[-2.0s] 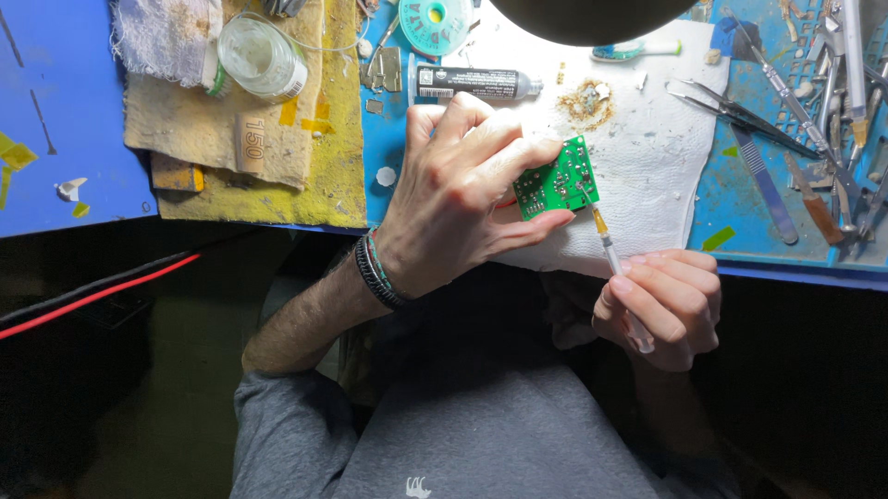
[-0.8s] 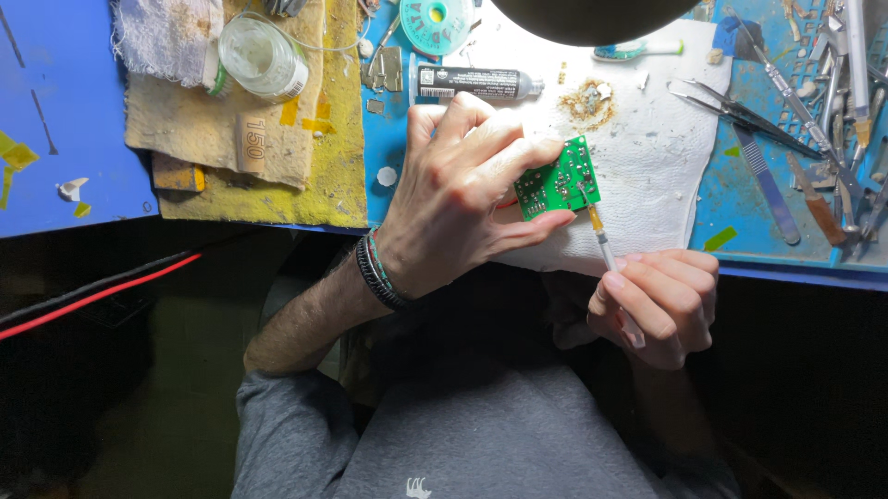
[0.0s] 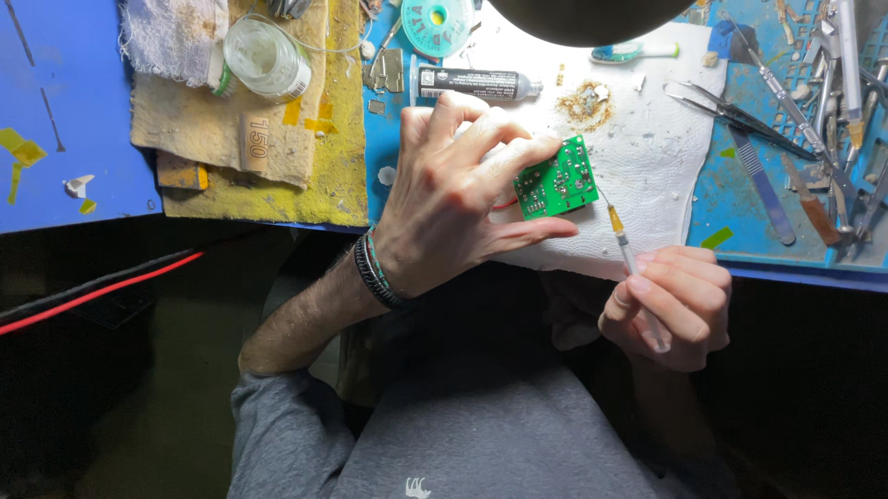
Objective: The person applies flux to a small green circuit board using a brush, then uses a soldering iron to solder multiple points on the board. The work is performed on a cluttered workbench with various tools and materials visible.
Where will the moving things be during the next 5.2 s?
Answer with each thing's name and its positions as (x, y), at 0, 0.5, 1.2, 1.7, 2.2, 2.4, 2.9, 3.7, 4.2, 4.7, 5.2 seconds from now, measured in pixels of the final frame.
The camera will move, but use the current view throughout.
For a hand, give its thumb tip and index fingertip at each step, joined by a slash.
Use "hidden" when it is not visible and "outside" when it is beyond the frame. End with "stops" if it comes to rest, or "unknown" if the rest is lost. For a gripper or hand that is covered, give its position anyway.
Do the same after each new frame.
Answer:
thin syringe applicator with orange tip: (634, 272) (684, 169) (664, 144) (665, 142) (665, 143) (664, 145) (658, 144) (652, 156) (672, 159) (657, 246) (627, 258)
flux tube with black label: (475, 85) (492, 85) (496, 90) (497, 90) (496, 90) (496, 90) (499, 98) (508, 102) (487, 93) (479, 98) (479, 98)
left hand: (583, 242)/(565, 149) (518, 72)/(505, 83) (533, 89)/(552, 83) (535, 87)/(554, 80) (533, 91)/(555, 81) (534, 88)/(556, 79) (552, 102)/(563, 90) (558, 98)/(567, 93) (533, 89)/(538, 77) (562, 257)/(552, 135) (565, 223)/(554, 146)
right hand: (629, 290)/(641, 293) (690, 178)/(711, 141) (677, 148)/(669, 139) (680, 149)/(675, 140) (677, 153)/(671, 144) (676, 151)/(671, 142) (673, 146)/(666, 140) (677, 159)/(655, 166) (686, 172)/(674, 150) (663, 264)/(675, 268) (621, 272)/(633, 278)

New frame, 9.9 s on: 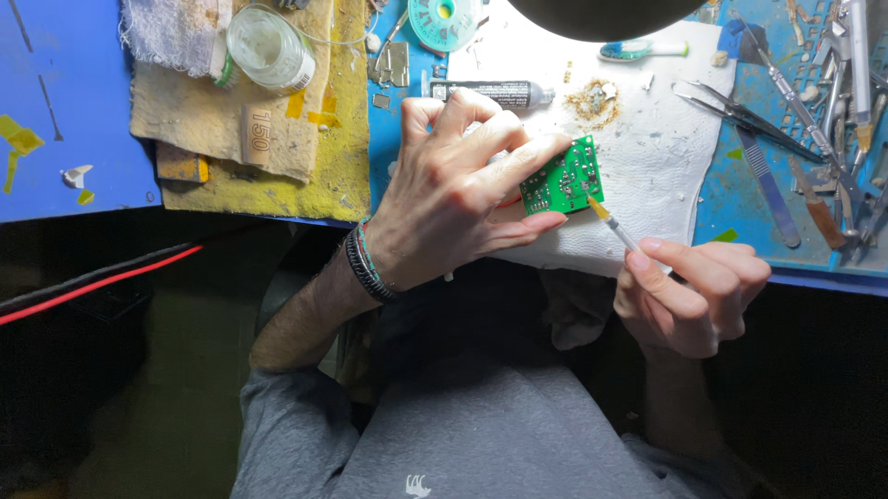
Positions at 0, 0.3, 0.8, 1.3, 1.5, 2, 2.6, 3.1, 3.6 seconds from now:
thin syringe applicator with orange tip: (637, 249) (633, 250) (632, 250) (646, 252) (646, 251) (637, 248) (639, 247) (643, 249) (683, 246)
right hand: (634, 265)/(639, 270) (630, 267)/(633, 271) (632, 269)/(634, 270) (645, 270)/(653, 271) (645, 269)/(653, 269) (638, 258)/(643, 267) (640, 259)/(644, 267) (643, 253)/(645, 264) (687, 264)/(696, 269)

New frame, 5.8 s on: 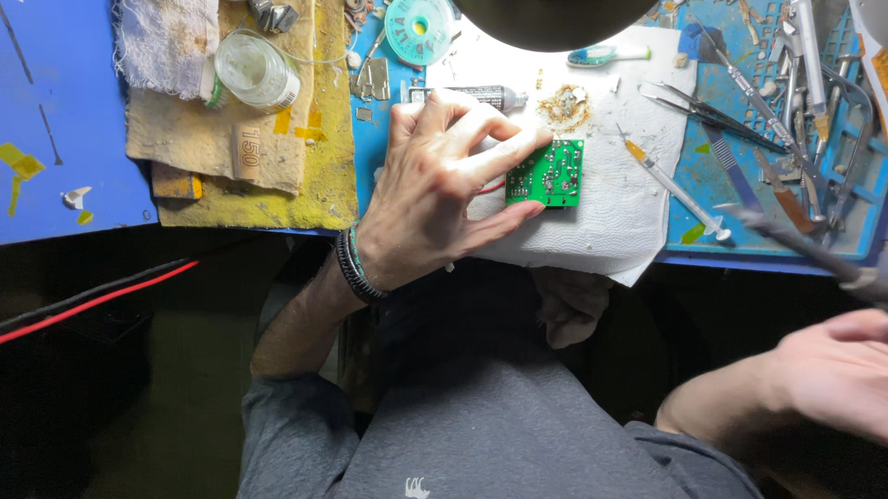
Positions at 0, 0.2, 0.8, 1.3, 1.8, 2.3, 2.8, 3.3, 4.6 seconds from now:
black-handled soldering iron: (863, 281) (787, 254) (780, 217) (743, 249) (720, 247) (721, 246) (709, 244) (703, 241) (701, 238)
right hand: outside outside/(840, 259) outside/(831, 249) (865, 345)/(820, 287) (839, 364)/(772, 274) (852, 356)/(791, 292) (850, 352)/(805, 268) (838, 287)/outside (807, 232)/outside

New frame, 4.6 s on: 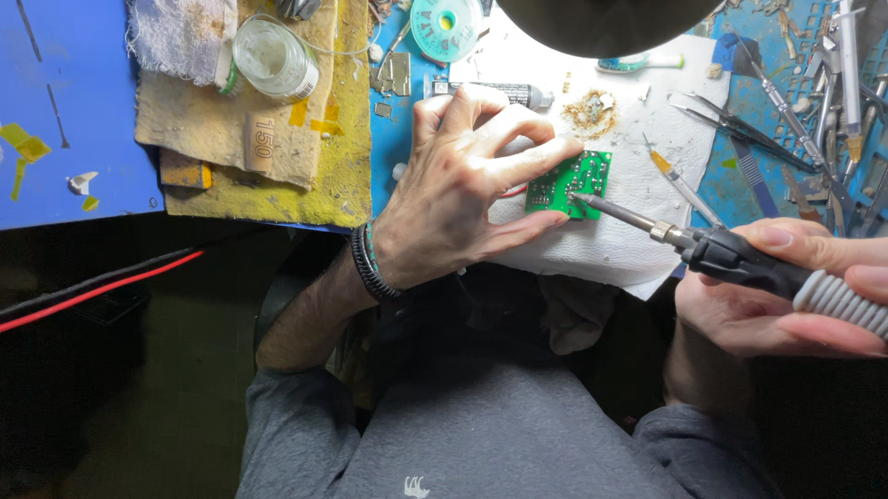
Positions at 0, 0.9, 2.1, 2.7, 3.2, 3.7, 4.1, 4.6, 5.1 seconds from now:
black-handled soldering iron: (719, 252) (728, 257) (718, 251) (718, 251) (725, 254) (718, 251) (720, 249) (761, 256) (781, 264)
right hand: (829, 253)/outside (865, 376)/(842, 272) (836, 246)/outside (807, 251)/(886, 340) (858, 365)/(857, 274) (823, 273)/outside (822, 245)/outside outside/(822, 293) outside/(855, 293)

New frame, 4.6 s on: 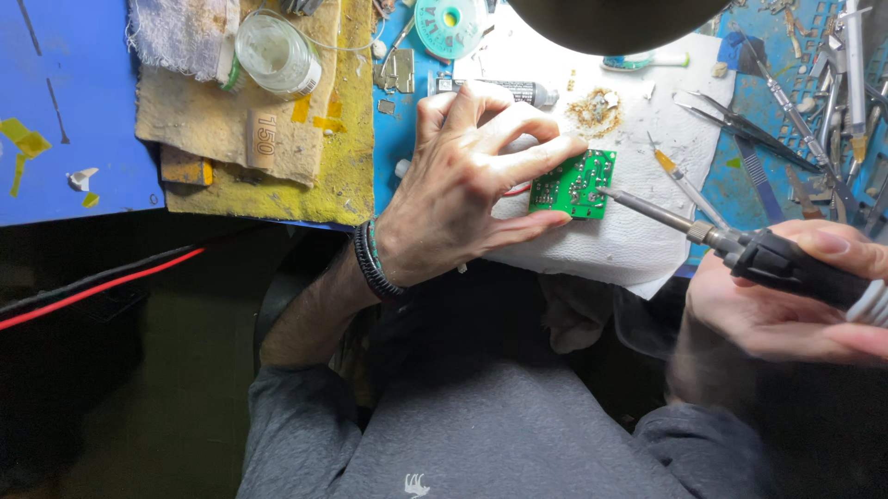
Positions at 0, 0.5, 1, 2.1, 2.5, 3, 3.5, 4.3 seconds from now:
black-handled soldering iron: (763, 256) (782, 264) (756, 261) (792, 245) (786, 244) (798, 248) (796, 251) (749, 252)
left hand: (573, 228)/(586, 154) (568, 227)/(585, 154) (567, 225)/(584, 153) (569, 231)/(582, 144) (576, 235)/(587, 130) (580, 236)/(596, 143) (581, 218)/(575, 137) (584, 216)/(577, 140)
right hand: outside/(824, 293) outside/(856, 293) (872, 287)/outside outside (877, 299)/outside outside outside (880, 338)/outside

